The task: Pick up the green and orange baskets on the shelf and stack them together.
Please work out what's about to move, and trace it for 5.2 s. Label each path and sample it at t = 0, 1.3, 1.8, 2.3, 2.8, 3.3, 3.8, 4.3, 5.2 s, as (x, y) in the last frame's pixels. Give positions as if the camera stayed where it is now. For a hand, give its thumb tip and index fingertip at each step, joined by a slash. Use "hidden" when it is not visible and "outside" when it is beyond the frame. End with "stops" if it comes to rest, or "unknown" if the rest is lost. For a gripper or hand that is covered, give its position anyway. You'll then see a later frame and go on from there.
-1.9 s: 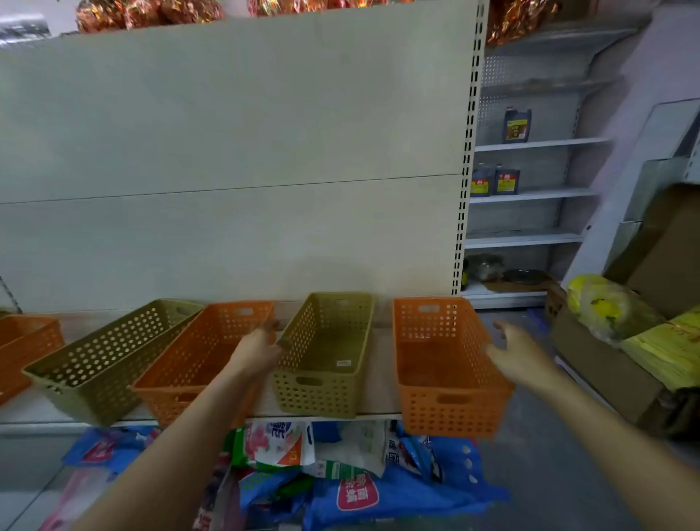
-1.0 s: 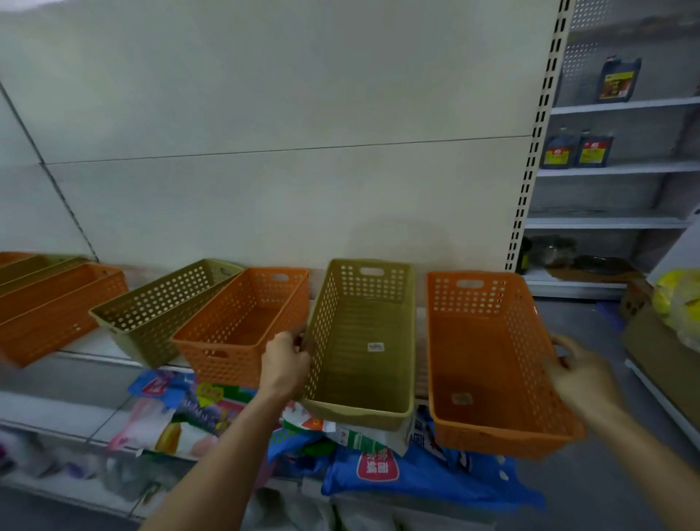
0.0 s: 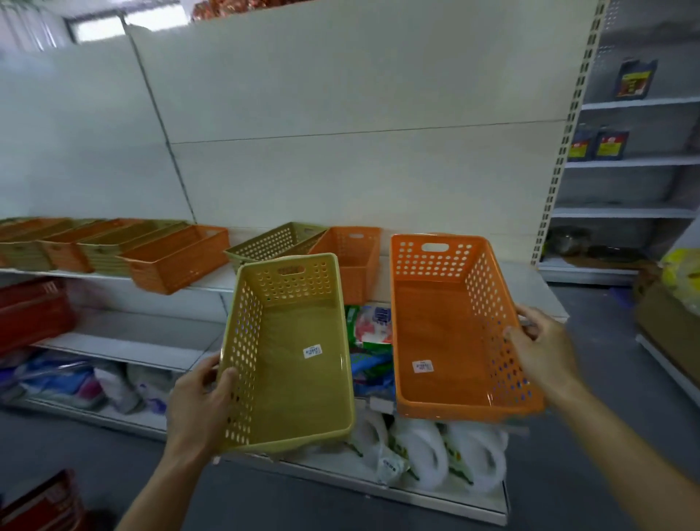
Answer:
orange plastic basket: (457, 326) (340, 247) stops
green plastic basket: (290, 353) (254, 202) (277, 220) (283, 241) (276, 253) (282, 259) stops
orange plastic basket: (177, 257) (177, 257) (177, 257) (177, 257) (177, 257) (177, 257) (177, 257) (203, 268) (191, 265)
green plastic basket: (129, 245) (129, 245) (129, 245) (129, 245) (129, 245) (129, 245) (129, 245) (143, 254) (130, 241)
left hand: (234, 367)/(236, 350) (207, 204)/(210, 198) (228, 214)/(237, 208) (226, 248)/(233, 227) (219, 252)/(224, 236) (134, 260)/(140, 252) (98, 244)/(109, 251) (104, 231)/(110, 226) (79, 246)/(87, 231)
right hand: (503, 321)/(496, 300) (294, 208)/(305, 196) (251, 263)/(245, 250) (261, 270)/(252, 256) (245, 270)/(250, 252) (176, 266)/(175, 258) (176, 252)/(192, 247) (192, 252)/(204, 250) (159, 259)/(156, 246)

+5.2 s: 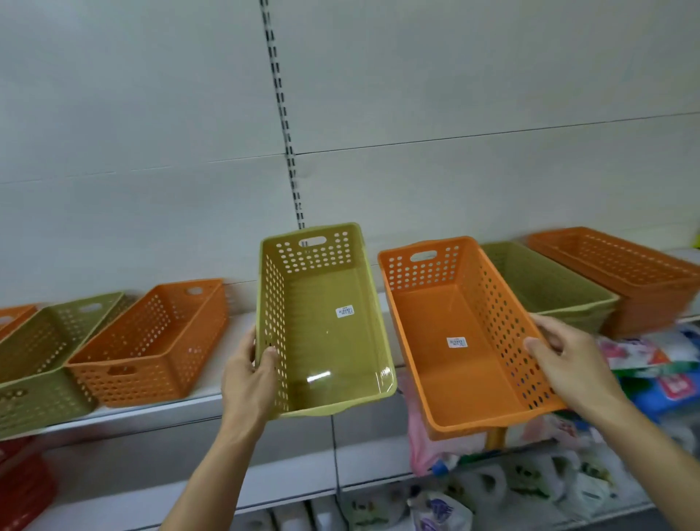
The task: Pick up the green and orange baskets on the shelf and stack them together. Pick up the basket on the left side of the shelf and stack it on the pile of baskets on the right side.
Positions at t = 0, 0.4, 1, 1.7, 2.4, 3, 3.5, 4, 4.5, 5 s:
orange plastic basket: (465, 334) (676, 357) outside outside (611, 253) (584, 244) stops
green plastic basket: (323, 320) (452, 322) (555, 195) (510, 270) stops
orange plastic basket: (153, 342) (153, 342) (153, 342) (153, 342) (153, 342) (153, 342) (153, 342) (153, 342) (153, 342) (190, 342)
green plastic basket: (49, 361) (49, 361) (49, 361) (49, 361) (49, 361) (49, 361) (49, 361) (49, 361) (49, 361) (34, 361)
left hand: (284, 354)/(287, 321) (419, 365)/(436, 338) (542, 237)/(546, 219) (575, 262)/(534, 246) (632, 296)/(606, 299) (621, 321)/(596, 286) (479, 445)/(437, 419) (177, 497)/(180, 480) outside outside
right hand: (550, 340)/(537, 320) outside outside outside (690, 233)/(676, 217) (673, 316)/(648, 290) (517, 412)/(486, 386) (262, 447)/(247, 432) (178, 320)/(196, 308) (178, 335)/(186, 329)

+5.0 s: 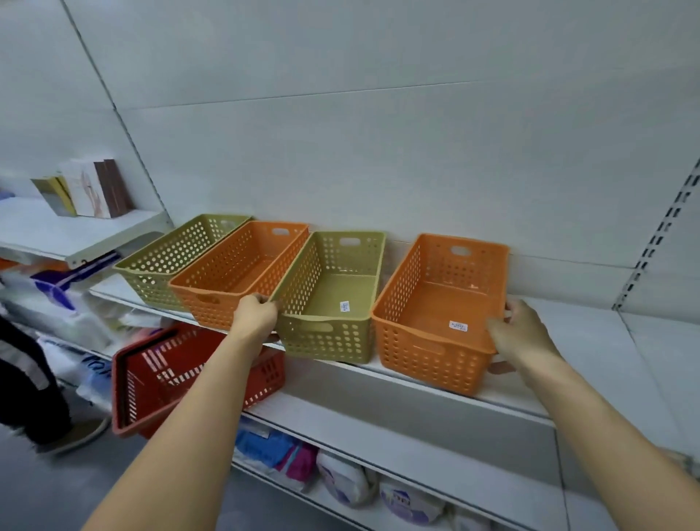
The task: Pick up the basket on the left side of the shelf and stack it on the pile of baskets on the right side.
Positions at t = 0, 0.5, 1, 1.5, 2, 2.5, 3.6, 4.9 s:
orange plastic basket: (443, 310) (473, 342) (657, 411) hidden hidden hidden outside hidden
green plastic basket: (330, 293) (340, 314) (448, 342) outside hidden outside outside hidden
left hand: (277, 307)/(281, 309) (279, 331)/(292, 331) (359, 384)/(377, 372) outside unknown
right hand: (486, 319)/(485, 309) (527, 385)/(520, 365) outside unknown

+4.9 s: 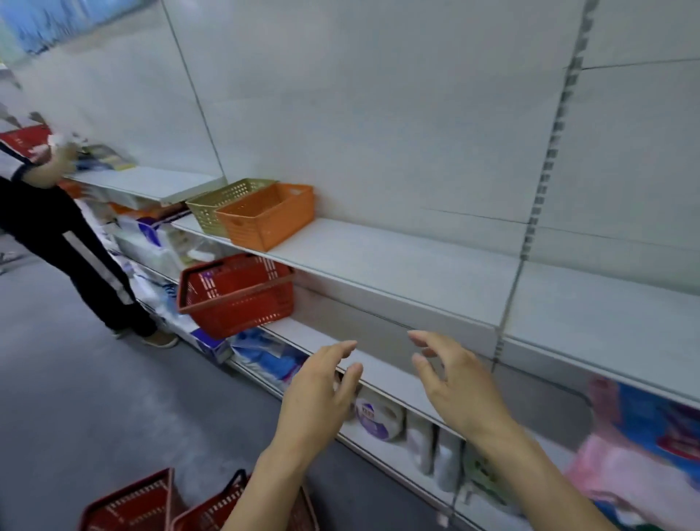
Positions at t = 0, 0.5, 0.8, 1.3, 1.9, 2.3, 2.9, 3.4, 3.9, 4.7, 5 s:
orange plastic basket: (268, 215) (268, 215) (268, 215) (269, 218) (293, 226) (310, 227) (419, 300) outside hidden hidden outside
green plastic basket: (224, 203) (224, 203) (224, 203) (221, 190) (239, 213) (257, 216) (341, 255) (613, 334) outside outside outside
left hand: (357, 363)/(356, 340) (256, 230)/(259, 224) (232, 204)/(231, 198) (223, 191)/(225, 210) (214, 203)/(211, 207) (221, 214)/(229, 216) (294, 261)/(305, 259) (485, 317)/(506, 318) outside outside outside
right hand: (415, 357)/(404, 334) (316, 231)/(309, 227) (292, 208)/(290, 207) (267, 206)/(277, 212) (294, 213)/(298, 215) (315, 223)/(318, 220) (445, 348)/(434, 322) outside unknown

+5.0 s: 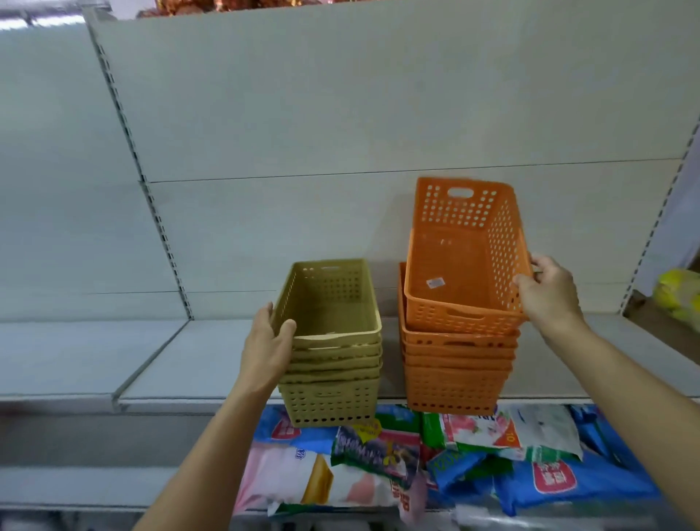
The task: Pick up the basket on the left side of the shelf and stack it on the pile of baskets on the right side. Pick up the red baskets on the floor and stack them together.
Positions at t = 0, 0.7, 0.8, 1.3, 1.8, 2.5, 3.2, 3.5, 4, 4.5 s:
green plastic basket: (330, 402) (333, 409) (332, 410) (330, 407) (311, 351) (444, 277) (480, 316) (481, 314) (468, 316) hidden
orange plastic basket: (464, 254) (462, 310) (462, 310) (462, 310) (462, 310) (462, 310) (462, 310) (462, 310) (462, 310) hidden
green plastic basket: (328, 304) (325, 309) (321, 308) (307, 300) (284, 249) (451, 153) (482, 237) (481, 237) (452, 245) hidden
left hand: (290, 318)/(275, 303) (274, 339)/(278, 320) (271, 341)/(278, 328) (282, 325)/(291, 303) (258, 284)/(263, 251) (394, 204)/(400, 162) (441, 250)/(427, 232) (446, 272)/(417, 234) (319, 454)/(317, 432) outside
right hand: (518, 275)/(513, 263) (378, 353)/(377, 332) (369, 346)/(367, 335) (362, 317)/(365, 307) (353, 280)/(357, 258) (535, 195)/(532, 169) (529, 253)/(540, 228) (517, 264)/(540, 232) (363, 459)/(357, 421) outside

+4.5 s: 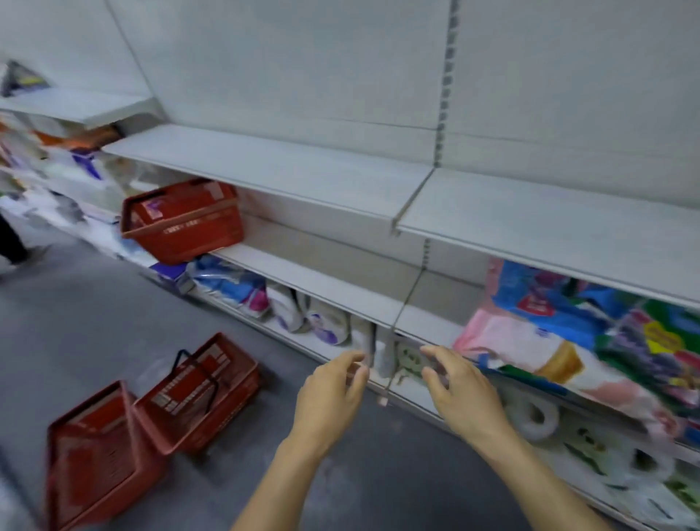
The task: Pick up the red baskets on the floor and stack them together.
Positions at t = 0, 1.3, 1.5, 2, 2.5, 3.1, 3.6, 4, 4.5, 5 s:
red shopping basket: (184, 221) (184, 221) (187, 211) (186, 214) (172, 252) (111, 352) (58, 420) (56, 446) (77, 448) (89, 446)
left hand: (363, 366)/(363, 354) (113, 222)/(111, 223) (118, 222)/(113, 229) (127, 250)/(125, 244) (105, 300)/(101, 291) (60, 409)/(49, 401) (34, 475)/(19, 480) (67, 479)/(47, 487) (104, 463)/(78, 490) (160, 436)/(155, 451)
right hand: (419, 368)/(413, 348) (173, 211)/(186, 215) (176, 211)/(197, 216) (181, 224)/(188, 226) (177, 264)/(177, 265) (128, 341)/(128, 341) (81, 397)/(87, 392) (85, 407)/(82, 407) (122, 406)/(115, 404) (196, 378)/(201, 368)

